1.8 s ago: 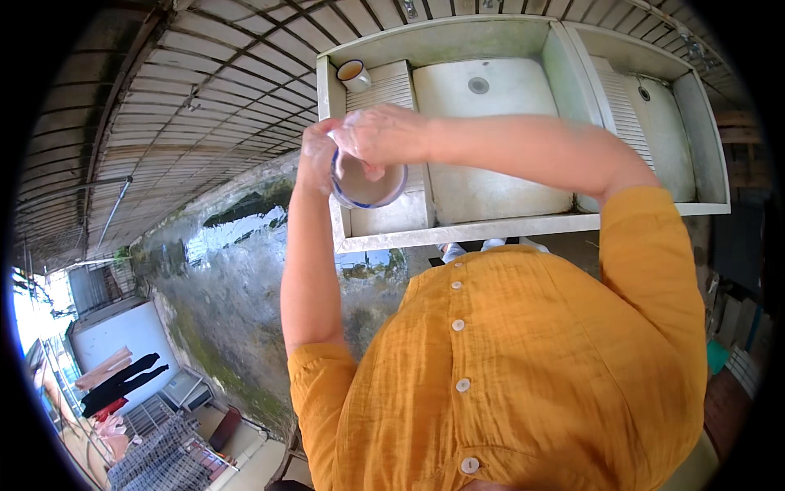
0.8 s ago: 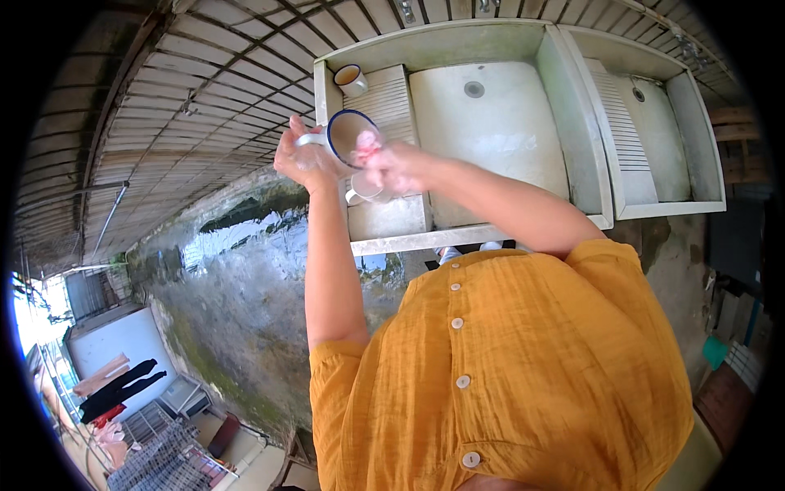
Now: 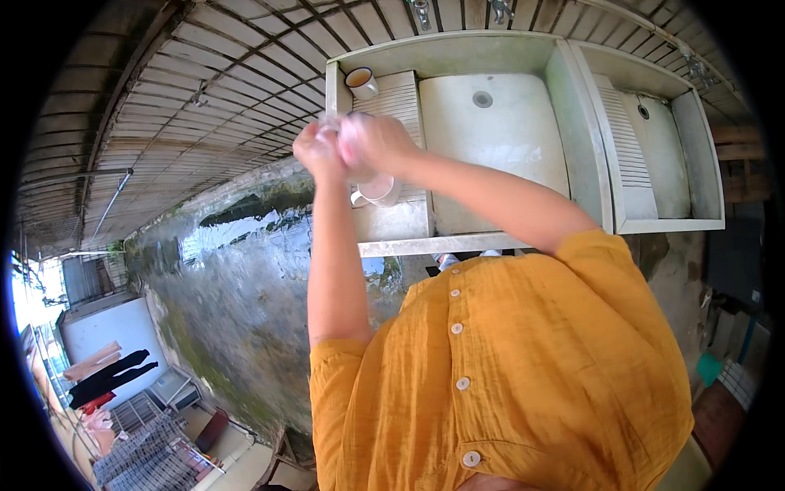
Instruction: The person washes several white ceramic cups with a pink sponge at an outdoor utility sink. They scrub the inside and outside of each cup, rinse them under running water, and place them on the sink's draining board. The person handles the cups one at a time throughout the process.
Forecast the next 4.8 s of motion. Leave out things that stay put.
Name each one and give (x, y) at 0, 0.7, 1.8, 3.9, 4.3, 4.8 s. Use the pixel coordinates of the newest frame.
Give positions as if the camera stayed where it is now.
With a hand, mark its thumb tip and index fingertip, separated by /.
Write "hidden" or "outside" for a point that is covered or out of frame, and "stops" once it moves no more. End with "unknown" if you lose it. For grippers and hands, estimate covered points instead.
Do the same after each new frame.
large white enamel mug with blue rim and red logo: (348, 140) (365, 145) (377, 156) (365, 162) (346, 170) (358, 172)
pink soapy washing cloth: (351, 139) (355, 149) hidden (368, 157) (360, 146) (395, 109)
left hand: (332, 119)/(332, 132) (325, 134)/(329, 141) (336, 127)/(362, 134) (316, 135)/(339, 143) (297, 151)/(331, 143) (312, 153)/(342, 146)
right hand: (348, 147)/(347, 139) (367, 161)/(355, 150) (379, 161)/(377, 155) (374, 197)/(369, 190) (356, 150)/(352, 156) (406, 119)/(401, 97)

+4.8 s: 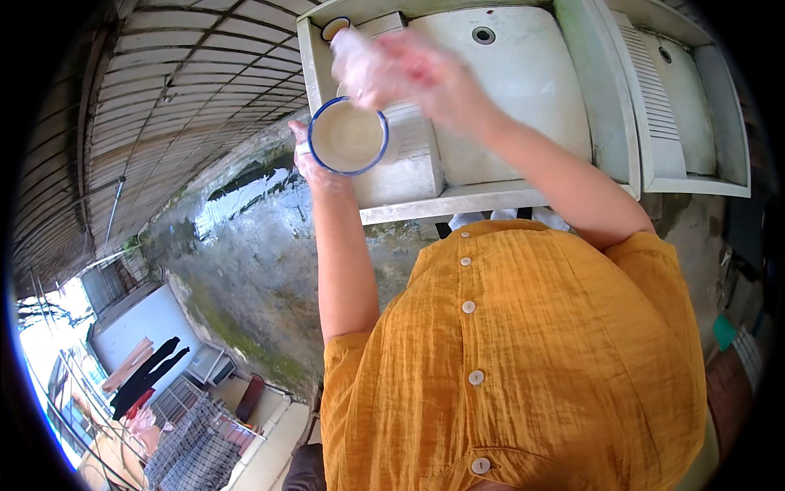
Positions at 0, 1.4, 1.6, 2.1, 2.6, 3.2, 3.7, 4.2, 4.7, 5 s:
large white enamel mug with blue rim and red logo: (347, 136) (329, 103) (331, 101) (331, 124) (321, 134) (323, 142) (334, 125) (325, 198) (310, 230) (313, 251)
pink soapy washing cloth: (365, 69) (303, 138) (294, 134) (323, 156) (349, 131) (333, 132) hidden hidden hidden hidden
left hand: (290, 126)/(325, 110) (284, 134)/(306, 121) (285, 130)/(310, 119) (277, 97)/(291, 119) (286, 98)/(295, 104) (293, 84)/(303, 99) (300, 117)/(310, 114) (294, 213)/(310, 186) (283, 244)/(294, 211) (284, 265)/(298, 231)
right hand: (381, 79)/(373, 52) (288, 138)/(305, 132) (290, 137)/(301, 135) (324, 173)/(329, 168) (354, 160)/(362, 147) (365, 163)/(366, 141) (323, 185)/(314, 173) (323, 205)/(311, 204) (322, 228)/(314, 213) (326, 230)/(314, 232)

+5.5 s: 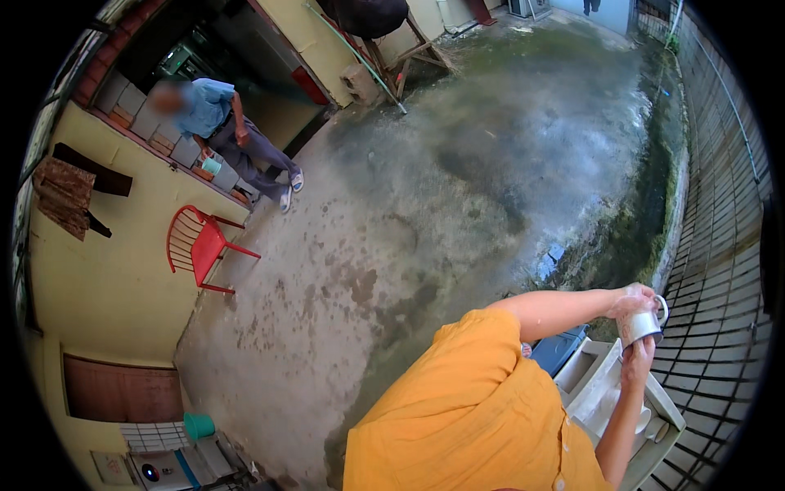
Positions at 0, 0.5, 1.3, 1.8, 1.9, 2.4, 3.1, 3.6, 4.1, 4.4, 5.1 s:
large white enamel mug with blue rim and red logo: (639, 324) (645, 333) (654, 380) (658, 356) (655, 359) (649, 408) (652, 429) (643, 396) (641, 402) (655, 406) (645, 418)
pink soapy washing cloth: hidden hidden hidden (677, 434) (674, 442) (652, 410) (659, 409) (664, 408) (661, 419) (653, 433) (668, 456)
left hand: (659, 307)/(658, 310) (671, 314)/(664, 319) (690, 353)/(681, 356) (687, 333)/(676, 351) (685, 337)/(674, 355) (681, 390)/(669, 394) (687, 404)/(673, 405) (670, 410)/(663, 402) (666, 417)/(663, 409) (683, 405)/(679, 397) (677, 414)/(671, 412)
right hand: (638, 333)/(642, 319) (623, 349)/(627, 338) (645, 367)/(658, 350) (675, 433)/(677, 432) (672, 441)/(674, 439) (638, 406)/(643, 402) (677, 423)/(673, 409) (632, 416)/(644, 412) (634, 424)/(648, 414) (642, 416)/(652, 415) (667, 454)/(671, 453)

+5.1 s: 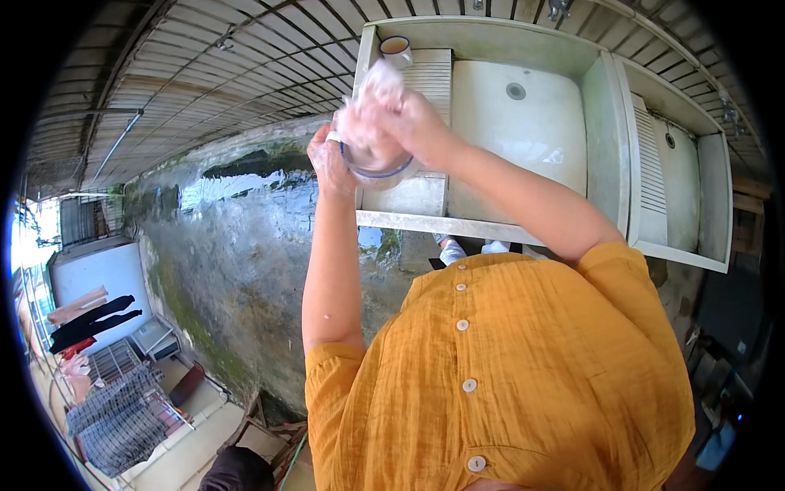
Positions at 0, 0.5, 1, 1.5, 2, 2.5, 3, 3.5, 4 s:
large white enamel mug with blue rim and red logo: (374, 157) (381, 163) (376, 166) (375, 160) (381, 145) (358, 130) (347, 172) (356, 156) (376, 150)
pink soapy washing cloth: (369, 108) (377, 168) (371, 172) (365, 175) (347, 164) (327, 153) (344, 160) (362, 168) (360, 166)
left hand: (336, 115)/(343, 124) (349, 116)/(359, 132) (347, 113)/(356, 126) (341, 111)/(348, 128) (329, 113)/(342, 129) (309, 125)/(323, 132) (326, 121)/(329, 132) (338, 104)/(335, 114) (340, 98)/(346, 116)
right hand: (367, 116)/(364, 104) (395, 213)/(393, 196) (377, 222)/(395, 204) (367, 215)/(364, 181) (347, 123)/(346, 149) (324, 153)/(333, 156) (373, 191)/(378, 184) (359, 193)/(368, 175) (350, 191)/(362, 187)

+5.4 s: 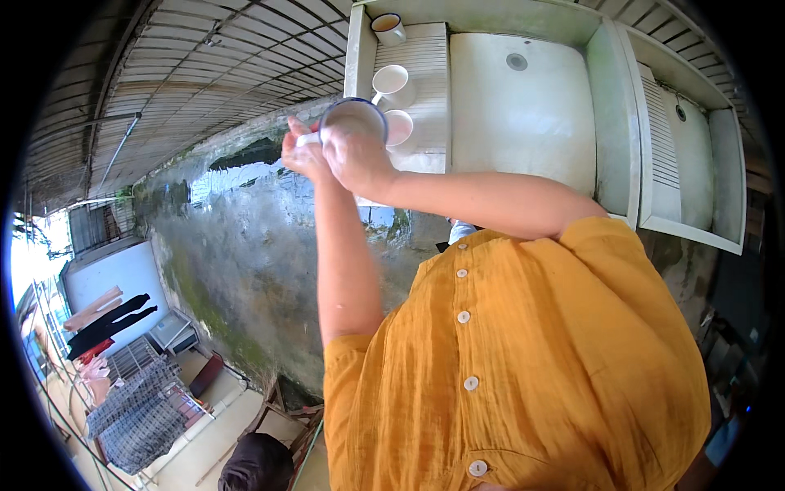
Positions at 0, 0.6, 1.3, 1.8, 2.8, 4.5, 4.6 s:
large white enamel mug with blue rim and red logo: (353, 128) (347, 136) (368, 138) (371, 125) (330, 96) (351, 54) (341, 57)
pink soapy washing cloth: (337, 135) (357, 110) (334, 96) (341, 107) (352, 127) hidden hidden
left hand: (289, 121)/(306, 128) (315, 103)/(321, 110) (337, 96)/(340, 98) (317, 88)/(329, 107) (278, 84)/(301, 100) (373, 84)/(370, 75) (370, 81)/(371, 73)
right hand: (326, 143)/(330, 142) (371, 127)/(374, 123) (356, 134)/(338, 109) (365, 110)/(364, 101) (353, 115)/(352, 121) (392, 55)/(388, 37) (390, 62)/(388, 43)

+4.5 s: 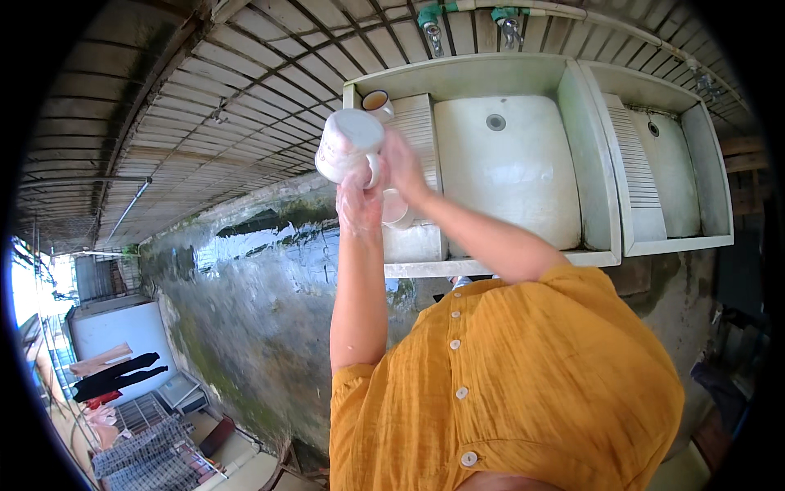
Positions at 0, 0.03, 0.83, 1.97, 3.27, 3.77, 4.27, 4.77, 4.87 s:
large white enamel mug with blue rim and red logo: (350, 145) (341, 148) (348, 165) (365, 147) (360, 153) (380, 161) (382, 168) (386, 202) (388, 200)
pink soapy washing cloth: hidden hidden (356, 143) (399, 132) (398, 118) (396, 111) (422, 124) (400, 124) (399, 129)
left hand: (371, 172)/(368, 163) (369, 170)/(368, 162) (368, 180)/(366, 164) (366, 173)/(363, 171) (339, 158)/(356, 152) (378, 181)/(379, 174) (361, 193)/(353, 181) (328, 182)/(361, 175) (335, 180)/(368, 177)
right hand: (384, 146)/(380, 128) (384, 152)/(380, 134) (365, 149)/(359, 140) (377, 139)/(365, 141) (410, 132)/(410, 136) (388, 125)/(381, 137) (426, 122)/(437, 99) (417, 127)/(420, 105) (415, 144)/(420, 131)

